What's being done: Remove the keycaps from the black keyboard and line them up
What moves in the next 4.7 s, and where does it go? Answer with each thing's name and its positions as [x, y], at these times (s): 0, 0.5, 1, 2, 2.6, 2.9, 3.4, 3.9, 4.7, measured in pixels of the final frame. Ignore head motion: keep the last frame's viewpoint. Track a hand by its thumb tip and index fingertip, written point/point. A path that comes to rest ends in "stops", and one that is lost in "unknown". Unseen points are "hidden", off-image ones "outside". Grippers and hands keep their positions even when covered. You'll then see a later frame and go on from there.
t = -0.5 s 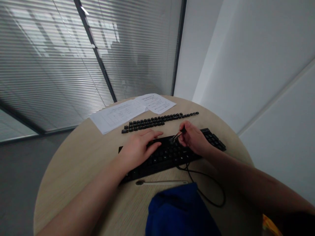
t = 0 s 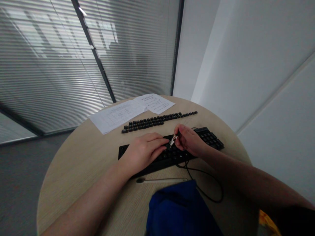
wire keycap puller with black handle: [177, 135] [176, 138] [177, 139] hidden [181, 142] [182, 136] hidden hidden [188, 124]
black keycap: [169, 146] [168, 150] [168, 152] [164, 144] [170, 147] [172, 139] [166, 123] stops
left hand: [165, 148]/[170, 143] [166, 152]/[169, 150] [165, 153]/[168, 151] [161, 146]/[164, 143] [166, 151]/[168, 147] [164, 151]/[165, 146] [140, 135]/[140, 138] [140, 133]/[139, 137] [140, 136]/[140, 138]
right hand: [178, 126]/[176, 134] [176, 128]/[174, 137] [175, 133]/[175, 139] [174, 134]/[173, 138] [170, 151]/[168, 148] [172, 142]/[172, 140] [168, 124]/[167, 123] [167, 124]/[167, 123] [187, 111]/[180, 123]

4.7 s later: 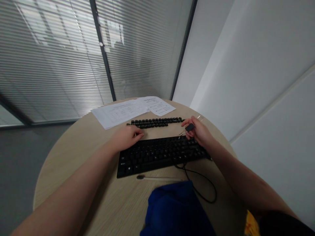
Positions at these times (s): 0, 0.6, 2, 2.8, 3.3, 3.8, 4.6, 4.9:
wire keycap puller with black handle: [190, 127] [191, 125] [182, 135] [181, 136] [181, 138] [183, 134] [186, 133] [184, 136]
left hand: [143, 134]/[142, 136] [144, 137]/[142, 142] [147, 139]/[145, 142] [147, 138]/[144, 142] [146, 138]/[144, 142] [147, 138]/[144, 143] [151, 138]/[151, 138] [169, 146]/[173, 142]
right hand: [190, 115]/[182, 125] [192, 118]/[189, 125] [177, 138]/[179, 141] [176, 140]/[178, 143] [175, 143]/[178, 144] [179, 136]/[180, 140] [185, 128]/[183, 133] [186, 127]/[182, 135]

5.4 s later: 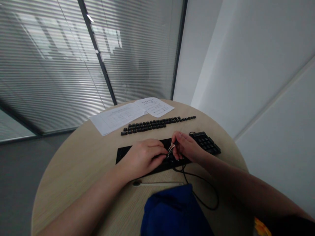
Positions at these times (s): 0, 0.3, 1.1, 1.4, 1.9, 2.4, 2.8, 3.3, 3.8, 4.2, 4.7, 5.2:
wire keycap puller with black handle: [175, 143] [175, 142] [185, 134] [182, 141] [180, 145] hidden hidden hidden hidden [192, 126] [185, 129] [182, 135]
black keycap: [167, 155] [167, 154] [162, 145] [164, 146] [169, 150] [172, 127] [168, 125] stops
left hand: [165, 155]/[168, 156] [164, 156]/[169, 154] [159, 148]/[162, 144] [161, 149]/[165, 145] [165, 154]/[169, 149] [147, 142]/[148, 143] [147, 142]/[147, 145] [147, 142]/[147, 145] [146, 142]/[146, 145] [147, 144]/[147, 144] [148, 146]/[149, 143] [144, 143]/[145, 143]
right hand: [175, 134]/[173, 142] [176, 132]/[173, 141] [185, 127]/[180, 134] [173, 144]/[171, 146] [169, 153]/[167, 150] [174, 128]/[173, 126] [170, 127]/[169, 125] [169, 127]/[170, 126] [171, 122]/[173, 124] [193, 114]/[185, 125] [183, 123]/[182, 130] [180, 126]/[181, 135]

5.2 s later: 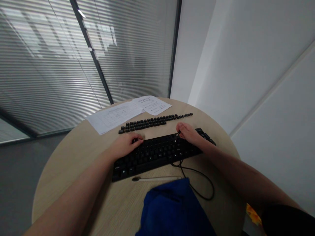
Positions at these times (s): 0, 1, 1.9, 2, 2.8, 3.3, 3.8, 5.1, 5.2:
black keycap: hidden hidden hidden hidden hidden [175, 138] [169, 145] [164, 143] [164, 146]
left hand: [142, 141]/[143, 141] [142, 142]/[141, 144] [142, 142]/[142, 144] [142, 142]/[142, 144] [143, 142]/[142, 143] [142, 142]/[143, 142] [160, 146]/[164, 141] [161, 147]/[163, 144] [162, 148]/[164, 145]
right hand: [177, 124]/[178, 132] [174, 128]/[178, 134] [172, 135]/[176, 140] [171, 136]/[177, 141] [177, 132]/[180, 140] [181, 124]/[183, 130] [177, 123]/[177, 132] [179, 126]/[175, 129] [172, 138]/[169, 137]

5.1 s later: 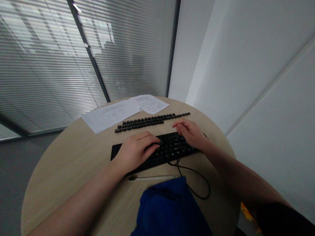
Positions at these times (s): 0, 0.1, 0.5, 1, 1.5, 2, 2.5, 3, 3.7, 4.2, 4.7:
wire keycap puller with black handle: [178, 134] [179, 134] [175, 141] [185, 126] hidden hidden hidden hidden [189, 105] [182, 127] [182, 130]
black keycap: [160, 142] [161, 145] [163, 148] [174, 130] [170, 118] [166, 122] stops
left hand: [158, 146]/[160, 143] [159, 147]/[161, 144] [160, 150]/[164, 149] [152, 144]/[156, 144] [137, 140]/[139, 141] [139, 142]/[141, 142] stops
right hand: [176, 125]/[172, 128] [169, 137]/[166, 136] [164, 151]/[163, 148] [175, 131]/[174, 130] [169, 119]/[171, 119] [167, 123]/[167, 122] [166, 123]/[166, 122] [166, 123]/[166, 122] [191, 92]/[178, 105] [180, 127]/[178, 128] [180, 127]/[181, 133]

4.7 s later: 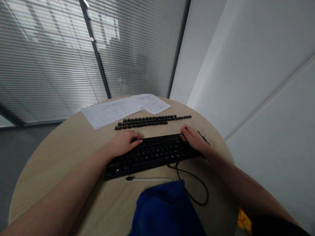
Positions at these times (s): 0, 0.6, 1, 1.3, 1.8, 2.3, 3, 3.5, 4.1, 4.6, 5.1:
wire keycap puller with black handle: [184, 132] [183, 132] [183, 131] [183, 133] [184, 131] [189, 128] [183, 134] [176, 142] [182, 140] [183, 139] [180, 149]
black keycap: hidden hidden hidden hidden hidden [178, 134] [172, 143] [166, 152] [159, 143] [165, 150] [169, 154]
left hand: [141, 141]/[142, 140] [141, 141]/[142, 141] [141, 140]/[142, 140] [141, 140]/[142, 139] [141, 140]/[142, 139] [141, 140]/[142, 139] [162, 147]/[168, 140] [163, 152]/[168, 153] [155, 144]/[159, 144] [162, 151]/[166, 150] [165, 154]/[169, 153]
right hand: [181, 129]/[182, 135] [180, 129]/[181, 136] [178, 133]/[180, 138] [178, 136]/[180, 140] [179, 134]/[181, 138] [190, 123]/[188, 128] [184, 126]/[181, 133] [176, 132]/[173, 141] [178, 130]/[178, 143] [174, 142]/[170, 142] [168, 157]/[168, 155]

